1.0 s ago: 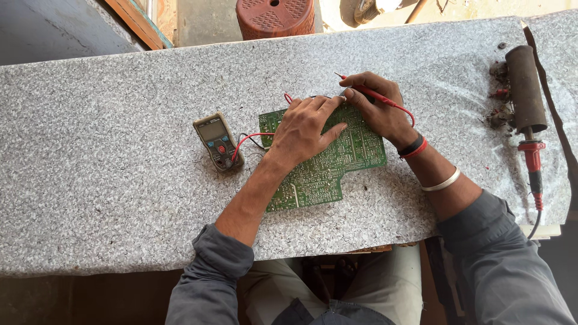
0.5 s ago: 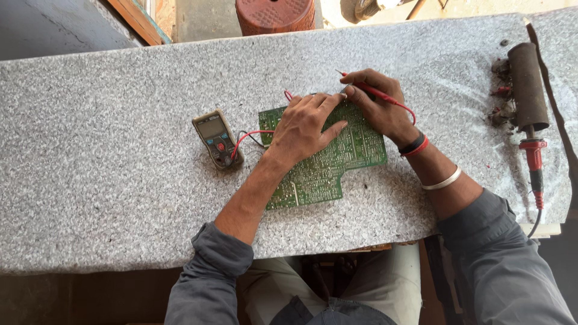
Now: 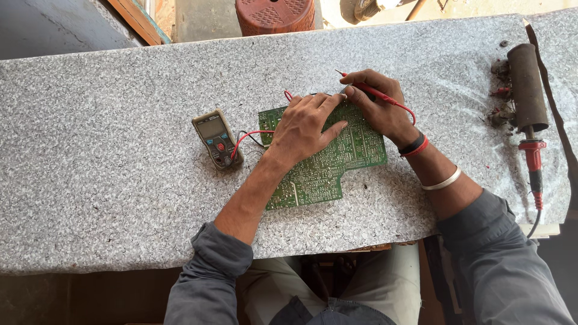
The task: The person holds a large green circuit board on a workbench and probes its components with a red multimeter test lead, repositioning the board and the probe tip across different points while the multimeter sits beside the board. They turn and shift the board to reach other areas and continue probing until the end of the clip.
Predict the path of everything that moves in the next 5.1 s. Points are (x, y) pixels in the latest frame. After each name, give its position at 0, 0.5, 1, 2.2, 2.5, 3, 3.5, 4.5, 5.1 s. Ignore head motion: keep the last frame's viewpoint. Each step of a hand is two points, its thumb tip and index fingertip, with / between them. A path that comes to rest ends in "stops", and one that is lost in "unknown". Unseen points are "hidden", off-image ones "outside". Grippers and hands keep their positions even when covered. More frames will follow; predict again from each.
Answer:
large green circuit board: (322, 153) (321, 152) (318, 153) (305, 137) (310, 142) (310, 142) (308, 143) (301, 146) (300, 145)
red multimeter test probe: (370, 89) (371, 90) (373, 93) (377, 102) (371, 107) (372, 105) (370, 106) stops
black multimeter test lead: (316, 94) (316, 94) (392, 82) (361, 78) stops
left hand: (346, 127)/(339, 96) (344, 127)/(338, 97) (341, 126)/(338, 97) (339, 137)/(308, 81) (340, 144)/(314, 87) (341, 146)/(316, 88) (339, 144)/(314, 90) (333, 144)/(312, 91) (332, 144)/(313, 90)
right hand: (346, 89)/(343, 81) (348, 88)/(343, 83) (360, 81)/(342, 81) (350, 106)/(341, 106) (343, 108)/(335, 108) (346, 107)/(339, 109) (343, 108)/(335, 108) (338, 114)/(330, 114) (337, 113)/(329, 112)

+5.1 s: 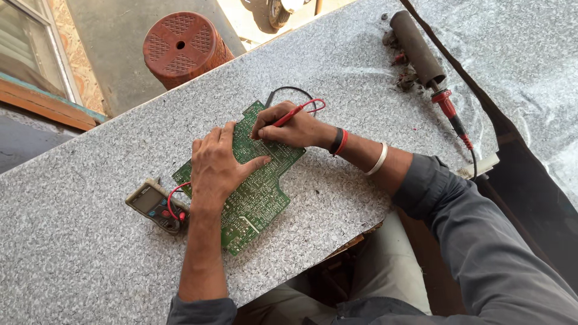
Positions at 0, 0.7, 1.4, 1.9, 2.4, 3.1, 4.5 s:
large green circuit board: (241, 177) (240, 177) (241, 176) (242, 175) (247, 172) (250, 170) (254, 169)
red multimeter test probe: (284, 118) (283, 120) (284, 119) (284, 118) (288, 115) (287, 114) (295, 88)
left hand: (271, 164)/(232, 122) (270, 166)/(231, 124) (272, 165)/(232, 124) (273, 161)/(233, 121) (276, 160)/(234, 119) (277, 160)/(234, 118) (251, 135)/(239, 116)
right hand: (260, 135)/(255, 136) (261, 136)/(253, 136) (260, 136)/(254, 135) (261, 132)/(255, 133) (263, 129)/(258, 130) (261, 125)/(257, 126) (271, 99)/(273, 102)

